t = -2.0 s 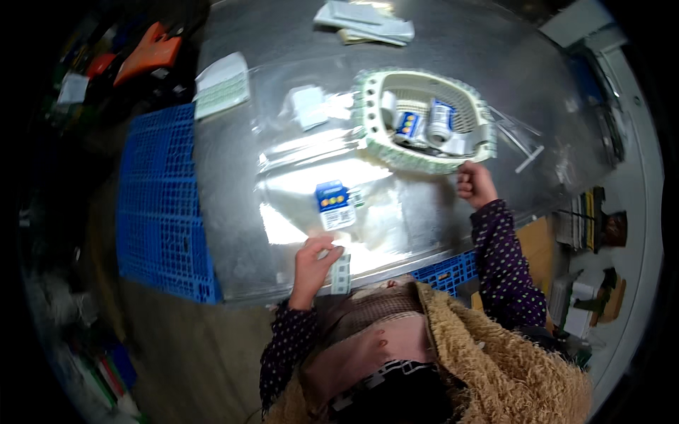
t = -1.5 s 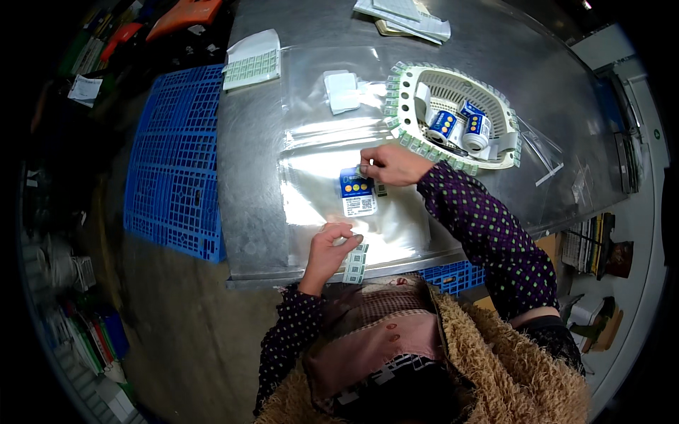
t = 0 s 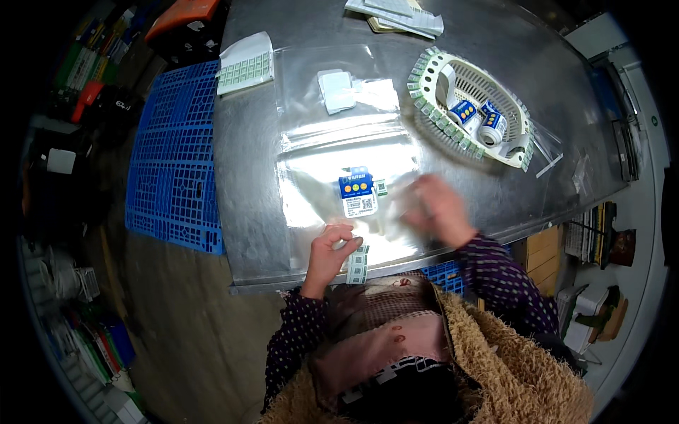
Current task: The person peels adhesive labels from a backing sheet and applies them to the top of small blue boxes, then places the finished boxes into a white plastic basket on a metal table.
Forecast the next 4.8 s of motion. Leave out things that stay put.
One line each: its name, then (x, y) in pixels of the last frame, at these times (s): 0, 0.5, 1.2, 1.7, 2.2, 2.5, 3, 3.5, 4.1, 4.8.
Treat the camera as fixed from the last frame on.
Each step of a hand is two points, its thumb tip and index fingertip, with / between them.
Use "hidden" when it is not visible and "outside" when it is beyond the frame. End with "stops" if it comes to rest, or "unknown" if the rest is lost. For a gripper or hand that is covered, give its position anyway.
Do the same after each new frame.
strip of green labels on white backing: (358, 265) (363, 270) (363, 268) (368, 257) (367, 256) (370, 255) (359, 255) (358, 254) (357, 250) (364, 246)
left hand: (359, 244)/(354, 242) (369, 249)/(364, 248) (364, 249)/(360, 248) (361, 230)/(362, 230) (359, 235)/(362, 228) (363, 245)/(361, 243) (352, 244)/(348, 242) (351, 242)/(347, 240) (354, 242)/(349, 240) (360, 238)/(356, 234)
right hand: (418, 205)/(424, 184) (370, 173)/(378, 177) (517, 125)/(518, 129) (500, 162)/(503, 154) (369, 235)/(369, 220) (380, 211)/(379, 209) (432, 174)/(432, 177) (484, 160)/(481, 161) (474, 151)/(481, 150) (350, 156)/(340, 136)

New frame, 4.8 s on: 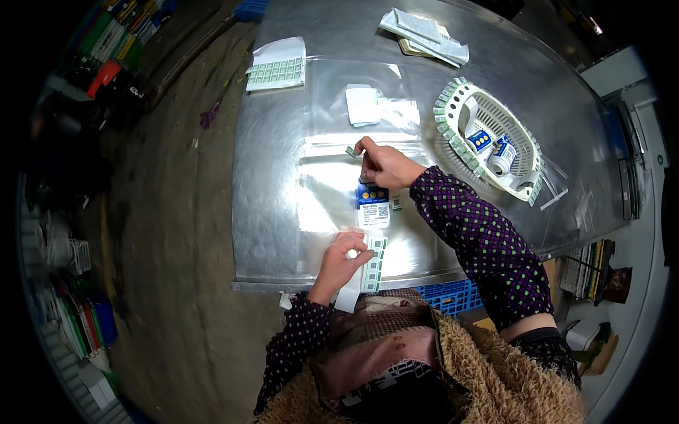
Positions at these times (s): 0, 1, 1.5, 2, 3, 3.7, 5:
left hand: (370, 256)/(366, 252) (365, 255)/(362, 251) (374, 270)/(369, 266) (369, 256)/(363, 255) (369, 255)/(366, 254) (365, 253)/(365, 251) (371, 265)/(369, 263)
right hand: (367, 174)/(360, 154) (385, 242)/(387, 210) (391, 216)/(392, 198) (398, 198)/(400, 208) (367, 183)/(373, 180) (376, 253)/(371, 239) (386, 257)/(388, 251)

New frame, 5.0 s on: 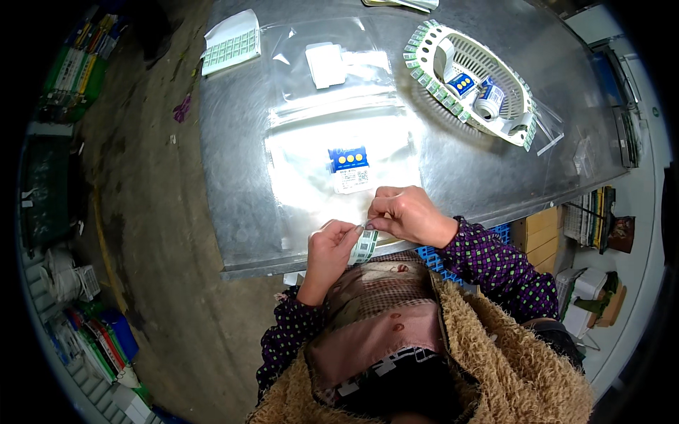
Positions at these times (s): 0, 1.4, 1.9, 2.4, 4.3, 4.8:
strip of green labels on white backing: (364, 246) (350, 231) (361, 239) (360, 237) (287, 206) hidden
left hand: (358, 233)/(357, 232) (343, 203)/(344, 204) (357, 222)/(354, 221) (350, 209)/(351, 209) (284, 162)/(294, 170) (280, 169)/(288, 174)
right hand: (374, 223)/(375, 216) (352, 207)/(344, 187) (380, 166)/(382, 169) (362, 214)/(356, 202) (382, 158)/(399, 142) (370, 164)/(390, 145)

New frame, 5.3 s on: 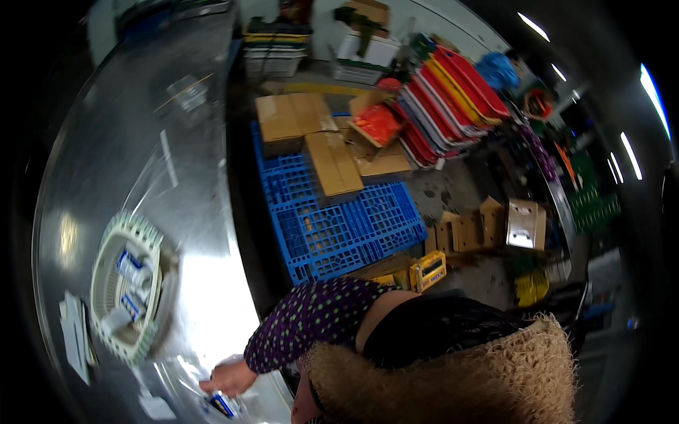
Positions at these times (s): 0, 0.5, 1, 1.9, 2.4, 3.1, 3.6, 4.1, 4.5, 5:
left hand: outside (275, 412)/(240, 419) (268, 401)/(246, 416) (268, 410)/(249, 412) (282, 422)/(258, 412) (280, 421)/(260, 413) (280, 419)/(260, 413) (280, 421)/(259, 412) (280, 420)/(260, 412) (279, 419)/(262, 419)
right hand: (227, 398)/(210, 392) (197, 406)/(198, 408) (195, 408)/(171, 398) (170, 311)/(176, 312) (164, 299)/(166, 303) (162, 316)/(162, 297) (161, 323)/(149, 295) (159, 324)/(145, 300) (199, 378)/(200, 368) (210, 399)/(206, 391)

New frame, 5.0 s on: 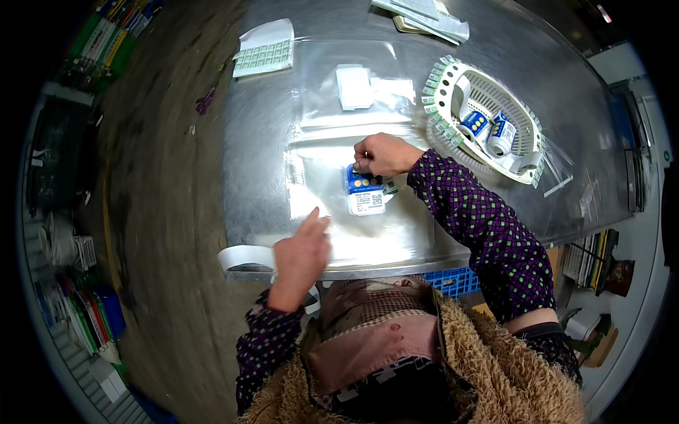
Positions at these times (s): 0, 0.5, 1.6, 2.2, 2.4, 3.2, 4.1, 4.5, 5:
strip of green labels on white backing: (247, 257) (247, 257) (247, 257) (247, 257) (247, 257) (282, 268) (277, 274) (277, 274) (294, 263)
left hand: (317, 242)/(321, 222) (336, 244)/(329, 226) (346, 255)/(345, 237) (345, 255)/(345, 237) (344, 254)/(345, 238) (361, 272)/(363, 256) (349, 255)/(351, 241) (347, 254)/(350, 242) (362, 256)/(362, 248)
right hand: (360, 168)/(368, 166) (361, 164)/(365, 155) (359, 167)/(353, 161) (361, 166)/(347, 158) (360, 161)/(350, 146) (370, 224)/(372, 219) (367, 169)/(340, 157) (366, 154)/(354, 136) (367, 184)/(369, 182)

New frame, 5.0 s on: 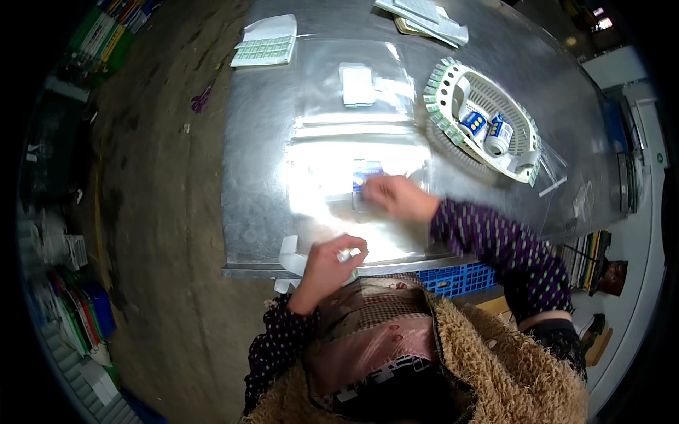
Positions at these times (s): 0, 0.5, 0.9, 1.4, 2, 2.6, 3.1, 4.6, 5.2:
strip of green labels on white backing: (294, 260) (331, 249) (349, 226) (363, 263) (358, 248) (371, 253) (365, 251) (342, 257) (338, 266)
left hand: (365, 252)/(365, 245) (328, 210)/(334, 216) (333, 198)/(351, 205) (365, 244)/(361, 244) (355, 215)/(355, 224) (359, 215)/(360, 220) (367, 227)/(366, 229) (341, 227)/(337, 215) (344, 231)/(346, 211)
right hand: (370, 180)/(372, 178) (483, 156)/(485, 156) (364, 238)/(366, 215) (381, 241)/(382, 235) (385, 202)/(394, 200) (379, 232)/(380, 206) (389, 221)/(392, 199) (407, 223)/(427, 183) (414, 256)/(426, 214)

